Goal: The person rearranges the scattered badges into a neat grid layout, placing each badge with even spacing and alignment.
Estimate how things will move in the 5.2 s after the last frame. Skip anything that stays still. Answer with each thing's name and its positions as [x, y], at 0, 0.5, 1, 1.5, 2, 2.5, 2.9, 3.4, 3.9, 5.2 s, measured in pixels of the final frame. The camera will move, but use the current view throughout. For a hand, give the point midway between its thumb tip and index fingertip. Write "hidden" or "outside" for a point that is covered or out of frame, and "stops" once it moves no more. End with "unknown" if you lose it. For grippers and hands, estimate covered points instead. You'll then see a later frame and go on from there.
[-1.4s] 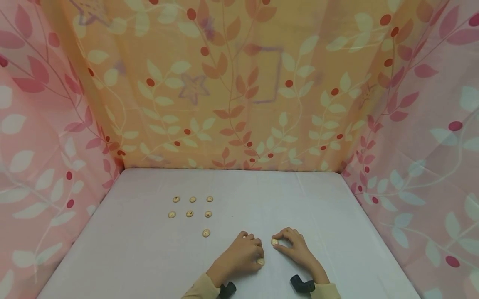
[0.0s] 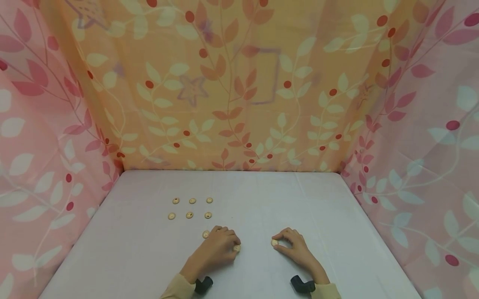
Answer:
round cream badge: [237, 248] [224, 240] [213, 237] [205, 234] [193, 234] [182, 234] [171, 233] [166, 234] stops
round cream badge: [275, 243] [275, 243] [275, 243] [275, 243] [275, 242] [275, 242] [275, 242] [275, 242] [274, 241] [247, 235]
left hand: [237, 250] [224, 242] [214, 239] [205, 237] [193, 236] [181, 236] [170, 235] [165, 236] stops

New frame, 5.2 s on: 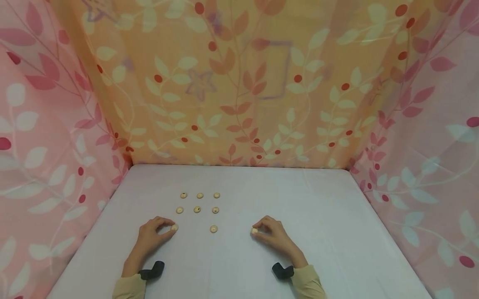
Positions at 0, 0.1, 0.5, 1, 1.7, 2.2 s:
round cream badge: [254, 231] [252, 230] [237, 228] [225, 226] [205, 224] [194, 228]
right hand: [254, 234] [251, 233] [236, 231] [223, 228] [202, 226] [191, 230]

